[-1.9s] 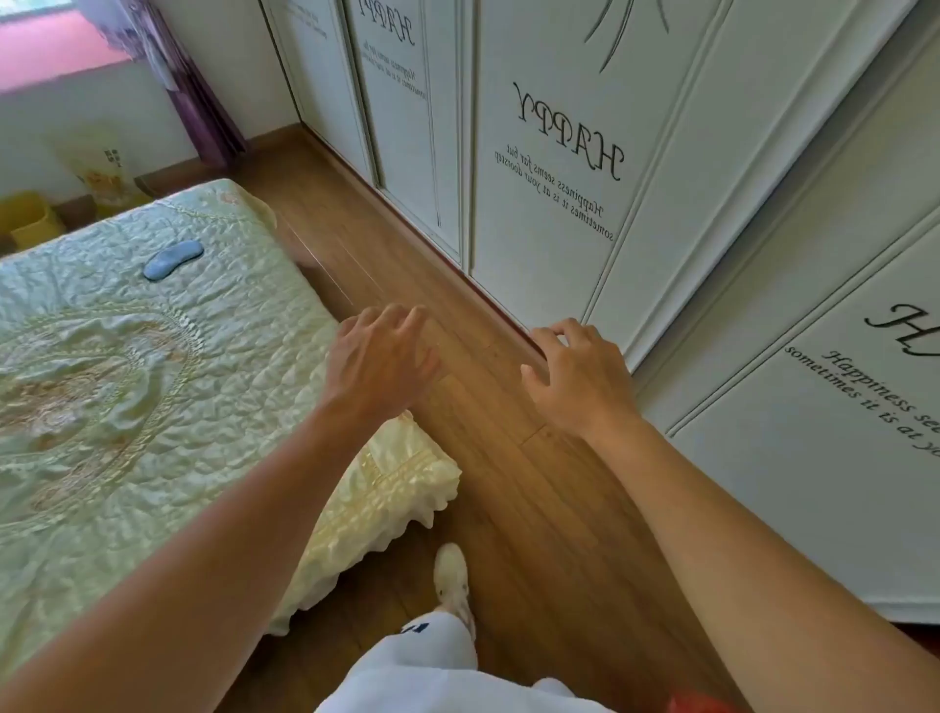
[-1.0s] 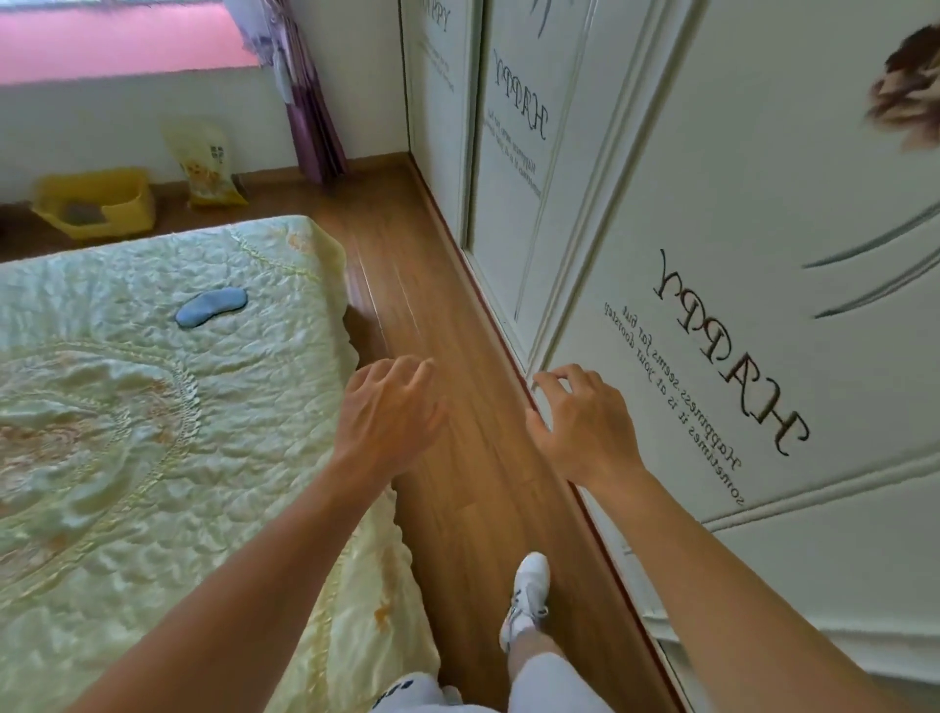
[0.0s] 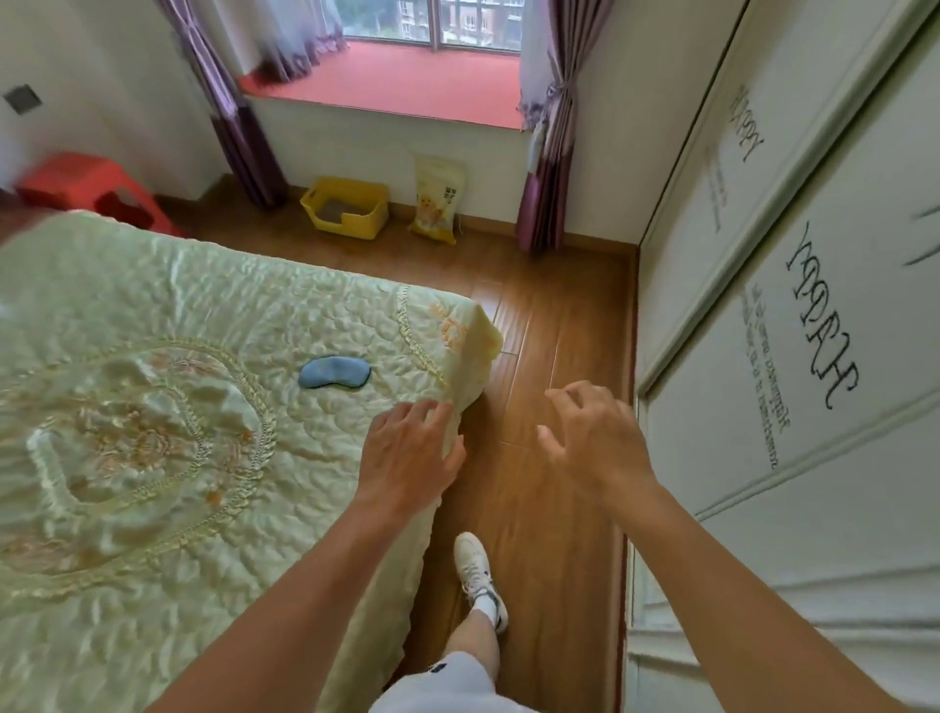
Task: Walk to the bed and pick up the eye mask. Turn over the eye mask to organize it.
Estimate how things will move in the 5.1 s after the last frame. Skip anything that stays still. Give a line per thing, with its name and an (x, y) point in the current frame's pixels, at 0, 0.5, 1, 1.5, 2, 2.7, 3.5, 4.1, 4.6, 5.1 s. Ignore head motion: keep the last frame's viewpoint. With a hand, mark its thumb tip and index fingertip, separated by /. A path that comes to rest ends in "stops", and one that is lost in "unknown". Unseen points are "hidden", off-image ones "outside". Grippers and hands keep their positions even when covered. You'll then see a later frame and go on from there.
blue and black eye mask: (333, 370) (333, 370) (333, 370) (333, 370) (333, 370) (319, 363) (285, 238) (250, 202) (251, 194) (246, 183)
left hand: (458, 440)/(447, 412) (402, 278)/(389, 273) (328, 285)/(313, 286) (326, 323)/(312, 324) (330, 390)/(320, 377) (332, 375)/(329, 367) (302, 235)/(296, 239) (262, 200)/(261, 203) (245, 188)/(249, 180) (248, 163)/(241, 187)
right hand: (539, 429)/(551, 405) (444, 261)/(448, 248) (362, 237)/(348, 226) (349, 272)/(331, 267) (366, 359)/(345, 358) (334, 347)/(332, 355) (249, 217)/(248, 231) (237, 183)/(214, 175) (263, 180)/(243, 183) (263, 145)/(222, 137)

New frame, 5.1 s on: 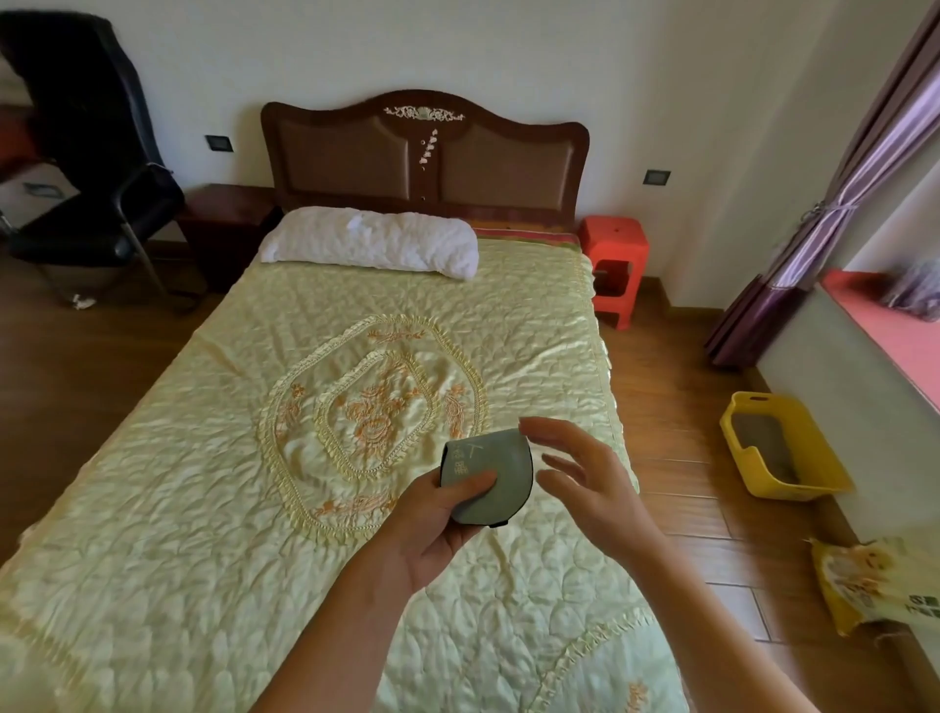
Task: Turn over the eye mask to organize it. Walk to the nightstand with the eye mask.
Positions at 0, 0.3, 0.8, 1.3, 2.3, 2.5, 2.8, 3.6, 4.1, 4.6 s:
blue and black eye mask: (489, 476) (490, 499) (440, 531) outside outside outside hidden outside outside outside
left hand: (492, 480)/(492, 466) (493, 500)/(489, 486) (443, 529)/(441, 520) outside outside outside unknown
right hand: (540, 478)/(518, 427) (551, 481)/(540, 474) (493, 517)/(478, 514) outside outside outside outside outside outside outside

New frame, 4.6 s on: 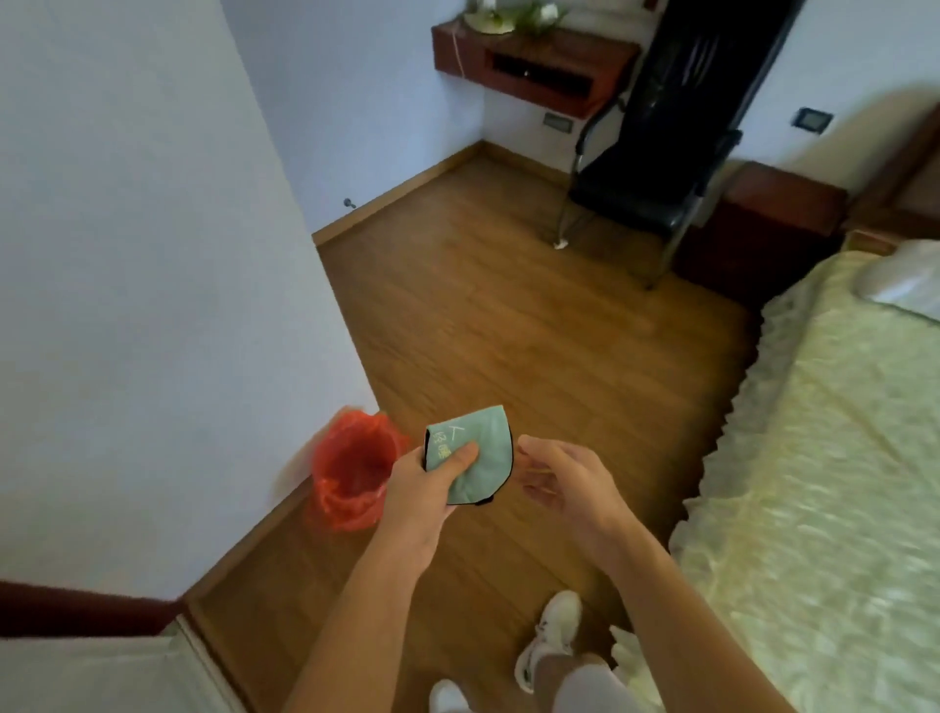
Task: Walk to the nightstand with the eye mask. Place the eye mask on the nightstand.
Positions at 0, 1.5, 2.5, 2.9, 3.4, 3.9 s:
blue and black eye mask: (472, 454) (783, 136) (871, 78) (867, 74) (859, 64) (818, 125)
left hand: (478, 451)/(470, 439) (792, 127)/(781, 133) (880, 71)/(868, 79) (873, 68)/(864, 75) (862, 58)/(853, 67) (820, 122)/(813, 127)
right hand: (518, 445)/(502, 457) (815, 127)/(792, 144) (902, 70)/(893, 76) (896, 66)/(884, 77) (885, 53)/(877, 60) (848, 125)/(847, 128)

